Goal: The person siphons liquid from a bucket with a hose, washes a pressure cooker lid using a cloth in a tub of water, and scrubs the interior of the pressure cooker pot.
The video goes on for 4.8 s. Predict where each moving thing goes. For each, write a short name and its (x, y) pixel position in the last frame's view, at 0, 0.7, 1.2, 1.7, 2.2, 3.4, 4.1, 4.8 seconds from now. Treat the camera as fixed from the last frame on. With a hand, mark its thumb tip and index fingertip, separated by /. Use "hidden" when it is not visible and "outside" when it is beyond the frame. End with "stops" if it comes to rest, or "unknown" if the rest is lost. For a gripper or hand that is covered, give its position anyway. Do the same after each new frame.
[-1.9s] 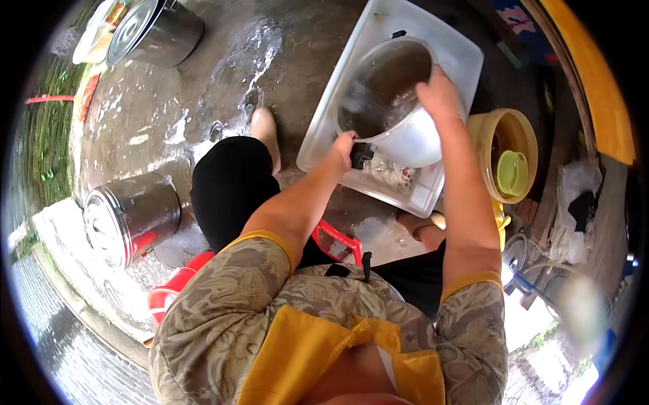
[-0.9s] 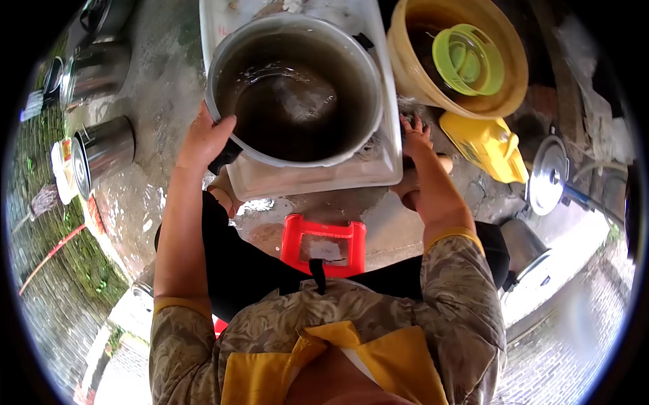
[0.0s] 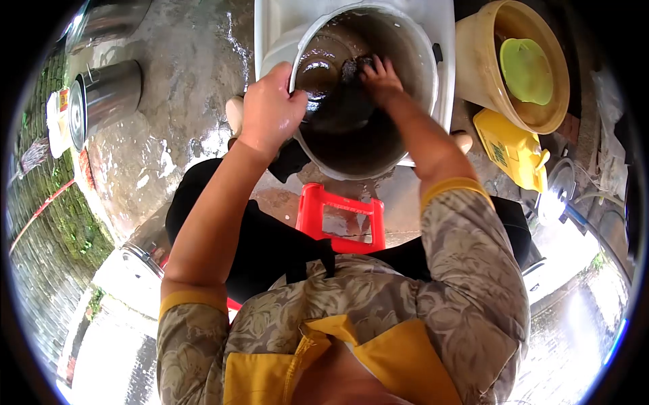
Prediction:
aluminium pressure cooker pot: (360, 89) (359, 81) (361, 71) (360, 77) (359, 79) (365, 85) (364, 79) (357, 82)
steel wool scrubber: (357, 69) (322, 87) (323, 79) (324, 71) hidden hidden hidden hidden
left hand: (295, 92)/(287, 88) (293, 91)/(289, 85) (296, 86)/(291, 80) (283, 92)/(278, 88) (283, 91)/(284, 83) (287, 78)/(281, 75) (281, 83)/(279, 77) (280, 81)/(273, 59)
right hand: (364, 85)/(360, 75) (321, 106)/(323, 92) (292, 93)/(293, 76) (311, 93)/(313, 79) (333, 68)/(332, 61) (305, 85)/(305, 82) (295, 102)/(288, 95) (306, 70)/(298, 70)

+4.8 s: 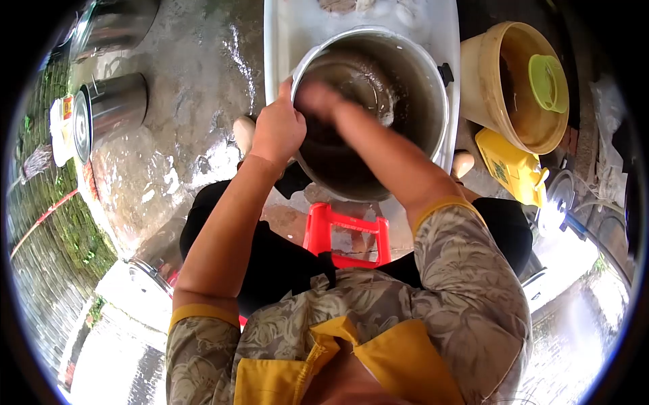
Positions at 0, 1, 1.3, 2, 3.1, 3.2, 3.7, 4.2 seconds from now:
aluminium pressure cooker pot: (369, 111) (369, 103) (360, 118) (360, 126) (369, 119) (369, 115) stops
steel wool scrubber: hidden hidden hidden hidden (339, 159) (314, 143) (304, 121) (317, 135)
left hand: (294, 110)/(286, 86) (302, 111)/(295, 78) (303, 118)/(296, 83) (307, 121)/(300, 85) (297, 89)/(292, 71) (304, 77)/(295, 65) (286, 129)/(259, 125) (300, 111)/(289, 103)
right hand: (316, 93)/(307, 93) (357, 132)/(355, 126) (305, 141)/(298, 132) (396, 145)/(392, 135) (348, 167)/(345, 153) (331, 166)/(326, 152) (307, 128)/(305, 121) (321, 134)/(321, 127)

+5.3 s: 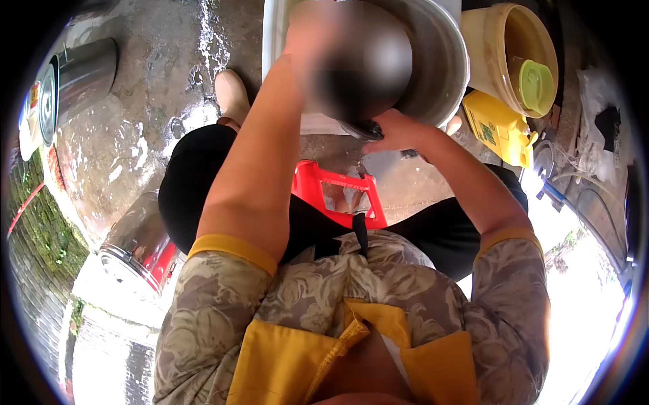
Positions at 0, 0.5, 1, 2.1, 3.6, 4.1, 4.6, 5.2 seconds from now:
steel wool scrubber: (365, 129) hidden hidden hidden hidden hidden hidden (393, 118)
left hand: (339, 16)/(338, 5) (304, 40)/(303, 24) (342, 17)/outside (342, 23)/(354, 4) (321, 27)/(332, 9) (319, 26)/(328, 9) (313, 17)/(311, 17) (337, 27)/outside
right hand: (368, 140)/(365, 116) (308, 89)/(315, 64) (388, 106)/(387, 98) (305, 55)/(304, 45) (337, 49)/(335, 42) (363, 39)/(363, 37) (315, 29)/(305, 31) (407, 141)/(395, 123)

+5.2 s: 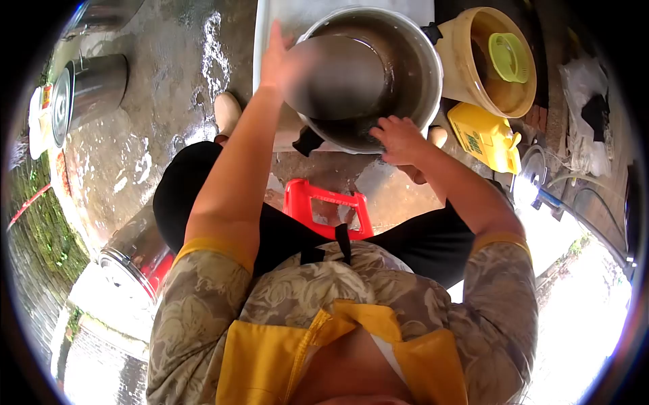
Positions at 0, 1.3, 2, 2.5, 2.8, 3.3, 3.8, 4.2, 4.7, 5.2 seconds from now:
aluminium pressure cooker pot: (363, 81) (350, 73) (360, 55) (338, 41) (268, 23) (212, 30) (205, 41) (262, 9) (356, 53) (359, 41)
steel wool scrubber: (373, 132) (410, 92) (444, 119) stops
left hand: (313, 49)/(280, 26) (277, 48)/(286, 12) (281, 54)/(266, 29) (266, 44)/(261, 35) (233, 47)/(224, 37) (222, 59)/(226, 56) (225, 59)/(225, 56) (228, 39)/(232, 36) (294, 20)/(286, 21) (374, 35)/(362, 30)
right hand: (387, 153)/(375, 136) (416, 105)/(411, 89) (410, 104)/(424, 98) (426, 55)/(433, 41) outside (96, 47)/(111, 24) (90, 69)/(104, 48) outside (417, 87)/(416, 87) (365, 91)/(364, 85)

